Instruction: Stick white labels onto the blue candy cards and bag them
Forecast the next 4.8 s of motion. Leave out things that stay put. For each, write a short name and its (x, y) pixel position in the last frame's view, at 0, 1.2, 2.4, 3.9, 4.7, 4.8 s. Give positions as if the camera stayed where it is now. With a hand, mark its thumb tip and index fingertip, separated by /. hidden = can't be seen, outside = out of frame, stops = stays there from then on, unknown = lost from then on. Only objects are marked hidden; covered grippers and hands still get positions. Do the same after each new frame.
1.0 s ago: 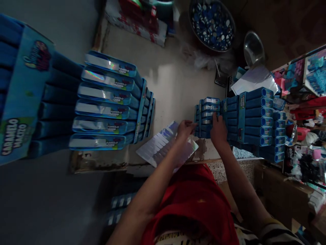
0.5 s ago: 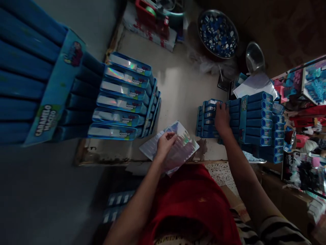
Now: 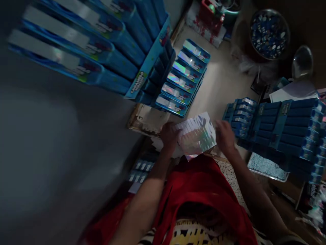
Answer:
shiny white label sheet: (196, 135) (197, 141) (199, 147) (200, 141) stops
white label strip: hidden hidden (203, 136) (237, 128) stops
right hand: (220, 128)/(217, 117) (205, 138)/(203, 134) (206, 137)/(205, 131) (242, 128)/(244, 130) (242, 129)/(239, 127) (242, 129)/(238, 127)

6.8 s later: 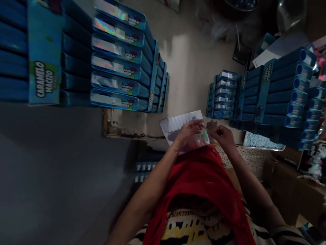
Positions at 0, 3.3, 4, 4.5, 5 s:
blue candy six-pack: (224, 95) (201, 89) (92, 25) (60, 60) (60, 60)
blue candy six-pack: (210, 100) (210, 100) (210, 100) (217, 100) (205, 95)
white label strip: (220, 106) (193, 109) hidden hidden hidden
white label strip: (206, 129) (190, 122) hidden hidden hidden
left hand: (200, 125)/(203, 124) (194, 98)/(183, 77) (134, 97)/(72, 0) (220, 88)/(218, 82) (192, 97)/(188, 93)
right hand: (210, 132)/(213, 134) (192, 128)/(206, 107) (208, 123)/(212, 122) (217, 114)/(213, 116) (204, 118)/(202, 119)

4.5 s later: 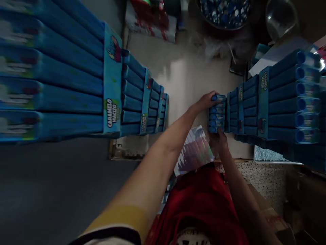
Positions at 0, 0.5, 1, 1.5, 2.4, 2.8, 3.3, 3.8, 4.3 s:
shiny white label sheet: (194, 151) (194, 151) (184, 155) (180, 161) (179, 154) (175, 153) stops
blue candy six-pack: (218, 114) (203, 110) stops
white label strip: hidden hidden hidden hidden (185, 144) (194, 123) (197, 107) (198, 95) (200, 95)
white label strip: hidden hidden hidden hidden hidden hidden (207, 117) (207, 111) (207, 105)
left hand: (219, 101)/(217, 95) (191, 114)/(188, 109) (182, 134)/(183, 135) (182, 138)/(183, 140) (178, 138)/(180, 138) (183, 116)/(195, 122) (192, 105)/(191, 109) (192, 93)/(192, 96) (195, 94)/(193, 98)
right hand: (219, 128)/(215, 130) (206, 134)/(204, 135) (191, 137)/(184, 131) (193, 146)/(187, 140) (192, 148)/(191, 148) (201, 120)/(203, 123) (202, 104)/(204, 107) (205, 92)/(205, 95) (205, 94)/(210, 92)

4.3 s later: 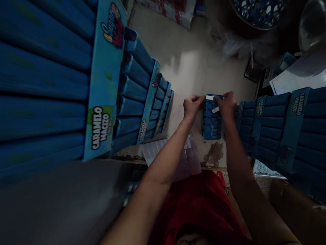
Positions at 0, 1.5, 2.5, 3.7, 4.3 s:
white label strip: (215, 110) (208, 109) (211, 106) stops
left hand: (205, 95)/(202, 99) (201, 105)/(199, 108) (193, 124)/(193, 123) (187, 133)/(187, 134) (203, 135)/(200, 134)
right hand: (216, 97)/(221, 96) (215, 107)/(221, 104) (222, 106)/(228, 105) (198, 149)/(198, 149) (209, 139)/(213, 141)

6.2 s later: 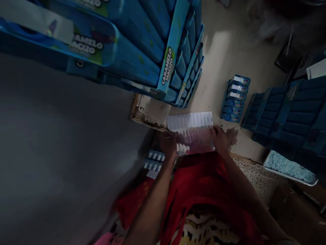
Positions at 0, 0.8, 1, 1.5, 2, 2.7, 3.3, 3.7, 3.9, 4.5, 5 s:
shiny white label sheet: (191, 133) (198, 139) (198, 138) (204, 151) (208, 149) (215, 146) (209, 141) (206, 142) (208, 144) (218, 143) (221, 142)
left hand: (175, 133)/(169, 134) (185, 139)/(183, 132) (184, 136)/(183, 134) (197, 135)/(194, 136) (208, 137)/(207, 137) (209, 135)/(205, 135) (198, 125)/(196, 126) (195, 127)/(192, 128) (193, 129)/(192, 131) (204, 129)/(202, 130) (204, 129)/(204, 131)
right hand: (213, 130)/(212, 130) (217, 138)/(216, 131) (215, 138)/(216, 136) (221, 140)/(220, 139) unknown

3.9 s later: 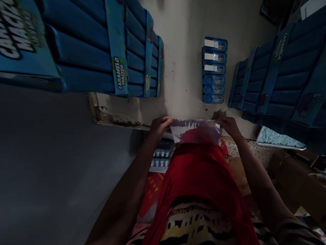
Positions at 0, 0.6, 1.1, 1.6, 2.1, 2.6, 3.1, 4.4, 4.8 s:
shiny white label sheet: (196, 132) (207, 128) (209, 126) (207, 125) (203, 121) stops
white label strip: hidden hidden hidden hidden (203, 111) (210, 86) (209, 81) (212, 80) (212, 80)
white label strip: hidden hidden hidden hidden (215, 128) (215, 102) (212, 97) (208, 96) (208, 90)
left hand: (175, 119)/(175, 121) (186, 116)/(186, 118) (187, 117)/(188, 118) (184, 114)/(186, 115) (189, 102)/(199, 109) (206, 84)/(201, 89) (203, 78)/(199, 81) (206, 94)/(202, 98) (203, 88)/(199, 91)
right hand: (215, 121)/(216, 124) (227, 115)/(226, 118) (188, 121)/(186, 114) (190, 129)/(191, 130) (207, 114)/(212, 116) (218, 83)/(218, 88) (216, 77)/(216, 82) (215, 84)/(223, 86) (216, 87)/(224, 85)

